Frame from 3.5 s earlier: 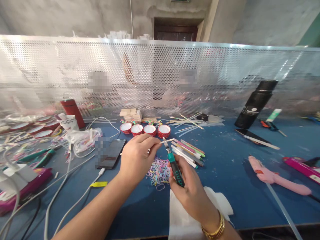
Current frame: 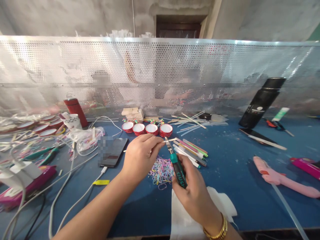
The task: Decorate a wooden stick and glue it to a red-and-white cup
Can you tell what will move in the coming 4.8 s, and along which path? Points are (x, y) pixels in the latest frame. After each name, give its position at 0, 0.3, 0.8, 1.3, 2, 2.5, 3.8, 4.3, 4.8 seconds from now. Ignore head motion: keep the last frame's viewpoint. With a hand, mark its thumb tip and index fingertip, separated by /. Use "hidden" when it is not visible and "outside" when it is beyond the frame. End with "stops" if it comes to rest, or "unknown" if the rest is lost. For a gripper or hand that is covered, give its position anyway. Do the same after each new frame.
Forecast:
green-handled cutting pliers: (176, 164) (175, 164) (176, 164) (176, 164) (176, 164) (176, 164) (177, 164) (178, 164) (190, 150)
long thin white stick: (155, 144) (155, 144) (155, 144) (155, 144) (155, 143) (155, 143) (155, 145) (155, 146) (156, 136)
left hand: (163, 142)/(164, 143) (162, 142)/(163, 144) (163, 142)/(164, 144) (164, 143)/(165, 143) (163, 142)/(165, 144) (163, 142)/(165, 143) (164, 144)/(166, 144) (163, 144)/(166, 143) (156, 137)/(159, 140)
right hand: (174, 177)/(175, 155) (174, 176)/(175, 155) (175, 176)/(177, 152) (174, 176)/(177, 153) (174, 176)/(176, 153) (175, 177)/(177, 152) (174, 177)/(176, 154) (174, 176)/(174, 155) (182, 165)/(181, 149)

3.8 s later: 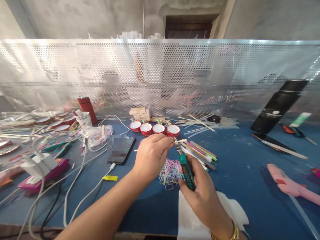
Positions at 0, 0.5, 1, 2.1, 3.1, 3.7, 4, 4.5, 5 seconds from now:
green-handled cutting pliers: (185, 165) (185, 165) (199, 151) (225, 162) (242, 172) stops
long thin white stick: (164, 145) (165, 145) (164, 135) (177, 146) (185, 167) (184, 166) (183, 163) hidden hidden
short white stick piece: hidden hidden hidden hidden (193, 168) (190, 166) (189, 165) (230, 174) (225, 181)
left hand: (173, 143)/(175, 144) (173, 144)/(175, 144) (166, 137)/(167, 139) (179, 148)/(182, 148) (186, 165)/(192, 174) (184, 162)/(189, 169) (185, 163)/(189, 169) (174, 153)/(175, 156) (195, 163)/(201, 154)
right hand: (182, 178)/(185, 155) (182, 177)/(183, 156) (191, 166)/(190, 150) (215, 160)/(221, 154) (198, 164)/(198, 180) (192, 167)/(190, 175) (193, 166)/(191, 176) (231, 176)/(223, 174) (232, 181)/(223, 171)

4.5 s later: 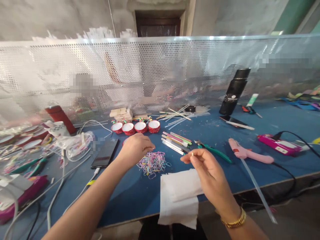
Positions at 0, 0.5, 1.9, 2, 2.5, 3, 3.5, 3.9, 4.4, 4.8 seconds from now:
short white stick piece: (193, 155) (189, 161) (158, 157) (159, 154) (156, 130) (155, 143) (154, 141) (151, 139) (150, 142) (150, 142)
pink hot glue gun: (245, 153) (245, 153) (242, 150) (241, 149) (248, 143) (199, 158) (178, 154) (176, 155) stops
left hand: (153, 147)/(154, 150) (169, 152)/(173, 144) (159, 160)/(158, 156) (160, 157)/(159, 154) (158, 136)/(157, 133) (155, 147)/(156, 144) (152, 143)/(155, 142) (148, 141)/(152, 140) stops
right hand: (192, 156)/(188, 156) (192, 159)/(190, 154) (252, 150)/(242, 143) (248, 152)/(240, 147) (252, 146)/(248, 147) (206, 160)/(189, 161) (182, 159)/(169, 162) (180, 161)/(168, 162) (180, 163)/(169, 168) (180, 163)/(169, 170)

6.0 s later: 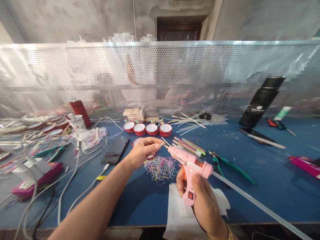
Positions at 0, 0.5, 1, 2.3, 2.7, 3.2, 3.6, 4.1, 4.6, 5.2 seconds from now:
short white stick piece: (162, 143) (164, 148) (165, 147) (142, 145) (140, 143) (162, 139) (160, 142) stops
pink hot glue gun: (191, 165) (238, 168) (273, 171) (269, 179) stops
red-and-white cup with stick: (138, 142) hidden hidden (145, 152) (163, 145) (192, 172) (185, 171) (182, 172) stops
left hand: (161, 145)/(163, 144) (165, 153)/(164, 148) (165, 151)/(164, 146) (145, 150)/(146, 144) (142, 147)/(144, 141) (162, 145)/(164, 139) (161, 147)/(161, 143) stops

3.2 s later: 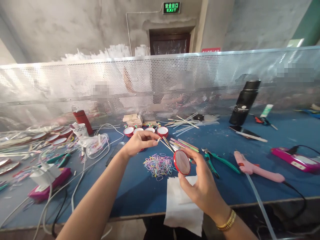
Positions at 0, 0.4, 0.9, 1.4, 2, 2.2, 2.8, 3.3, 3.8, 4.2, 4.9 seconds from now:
short white stick piece: (159, 139) (158, 142) (157, 144) (157, 144) (157, 144) (157, 144) (158, 144) (158, 144) (158, 144) (159, 141) (158, 125)
red-and-white cup with stick: (182, 162) (177, 162) (175, 163) (174, 163) (174, 163) (174, 163) (175, 163) (174, 164) (174, 164) (175, 161) (168, 148)
left hand: (159, 144)/(160, 140) (158, 146)/(159, 144) (157, 147)/(158, 143) (157, 148)/(158, 144) (157, 147)/(159, 144) (157, 147)/(159, 144) (156, 147)/(159, 144) (157, 148)/(159, 144) (157, 148)/(159, 144) (153, 142)/(159, 142) (167, 166)/(169, 164)
right hand: (181, 172)/(184, 149) (177, 172)/(180, 153) (176, 173)/(178, 155) (176, 173)/(177, 155) (176, 174)/(177, 156) (176, 173)/(177, 156) (176, 173)/(178, 155) (176, 173)/(178, 156) (176, 173)/(177, 156) (175, 172)/(179, 154) (178, 149)/(173, 141)

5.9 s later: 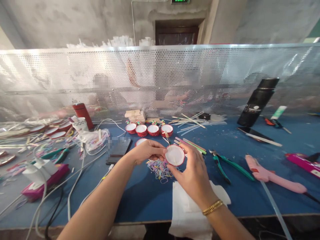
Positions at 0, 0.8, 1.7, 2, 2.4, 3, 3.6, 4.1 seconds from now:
short white stick piece: (166, 134) (167, 135) (164, 135) (163, 136) (165, 135) (168, 135) (170, 134) (158, 128)
red-and-white cup with stick: (174, 155) (172, 157) (170, 159) (169, 160) (171, 159) (172, 157) (174, 156) (162, 144)
left hand: (170, 152)/(168, 154) (158, 135)/(164, 139) (158, 135)/(165, 136) (159, 135)/(167, 135) (159, 133)/(164, 141) (167, 149)/(161, 154) (168, 156)/(164, 157) (157, 144)/(154, 148)
right hand: (171, 161)/(179, 144) (169, 164)/(176, 149) (167, 167)/(175, 152) (167, 168)/(173, 152) (168, 166)/(175, 151) (169, 164)/(177, 150) (171, 162)/(178, 149) (172, 161)/(182, 143)

